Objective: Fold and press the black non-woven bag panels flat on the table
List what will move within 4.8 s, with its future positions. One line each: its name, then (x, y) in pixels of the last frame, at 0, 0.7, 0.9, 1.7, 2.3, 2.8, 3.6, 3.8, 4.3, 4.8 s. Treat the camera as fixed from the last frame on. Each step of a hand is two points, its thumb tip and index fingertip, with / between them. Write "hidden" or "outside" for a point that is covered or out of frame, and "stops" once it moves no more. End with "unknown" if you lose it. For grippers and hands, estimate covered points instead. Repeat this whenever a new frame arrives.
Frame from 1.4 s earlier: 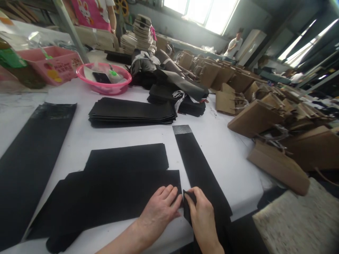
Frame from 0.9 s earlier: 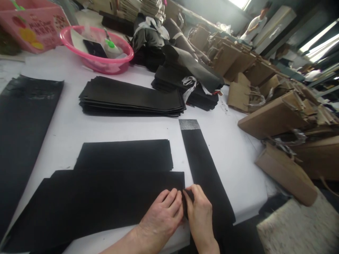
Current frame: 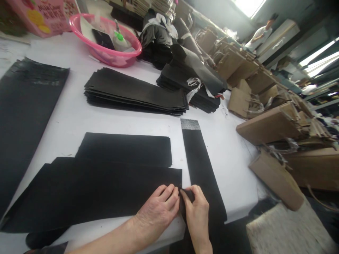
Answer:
left hand: (177, 208)/(180, 198) (178, 208)/(181, 198) (175, 207)/(179, 198) (175, 206)/(178, 199) (174, 205)/(178, 198) (175, 205)/(178, 199) (178, 179)/(180, 180) (178, 177)/(178, 178) stops
right hand: (184, 190)/(185, 194) (186, 183)/(188, 187) (185, 191)/(186, 196) (184, 188)/(185, 193) (183, 189)/(185, 193) (186, 175)/(187, 179) (185, 181)/(183, 181) (184, 186)/(182, 187) (185, 182)/(185, 182) (188, 190)/(186, 191)

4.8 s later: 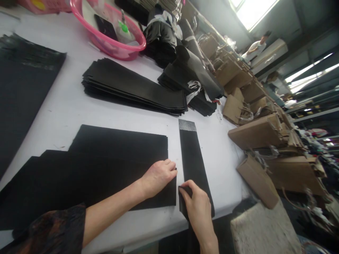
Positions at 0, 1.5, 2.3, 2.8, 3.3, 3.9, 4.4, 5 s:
folded black fabric piece: (184, 205) (181, 204) (176, 202) (175, 203) (174, 210) (175, 200) (174, 198) (177, 217)
right hand: (182, 189)/(181, 190) (180, 186)/(179, 187) (179, 183)/(177, 183) (179, 184)/(176, 184) (179, 188)/(176, 188) (179, 183)/(177, 182) (179, 180)/(177, 180) (178, 192)/(177, 195)

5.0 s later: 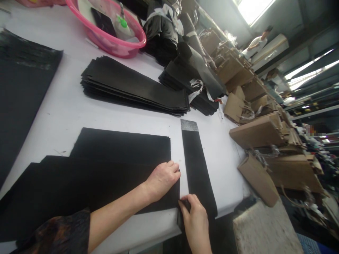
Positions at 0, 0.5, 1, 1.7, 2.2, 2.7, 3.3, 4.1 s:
folded black fabric piece: (182, 219) (185, 210) (193, 230) (181, 213) (180, 213) (181, 213) (184, 232) (188, 223)
right hand: (183, 194)/(181, 197) (186, 186)/(185, 189) (186, 209)/(187, 212) (181, 191)/(182, 195) (181, 191)/(182, 196) (180, 189)/(182, 195) (180, 211)/(182, 217) (192, 197)/(192, 199)

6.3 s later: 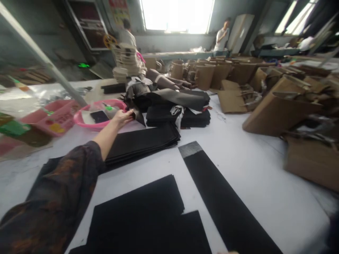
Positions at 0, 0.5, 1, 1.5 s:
wide black non-woven panel: (146, 243) (146, 243) (146, 243) outside
left hand: (134, 109)/(135, 111) (141, 154)/(141, 149) (202, 240)/(209, 220) outside

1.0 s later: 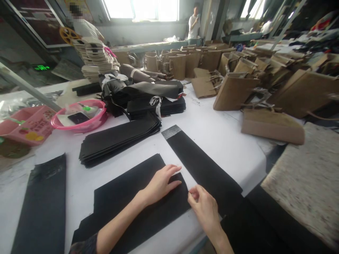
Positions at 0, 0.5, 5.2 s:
squeeze bottle with green cap: (90, 112) (90, 112) (91, 148)
left hand: (179, 182)/(183, 170) (175, 194)/(174, 192) (81, 140)/(86, 140)
right hand: (193, 195)/(191, 196) (195, 206)/(193, 207) (144, 135)/(144, 134)

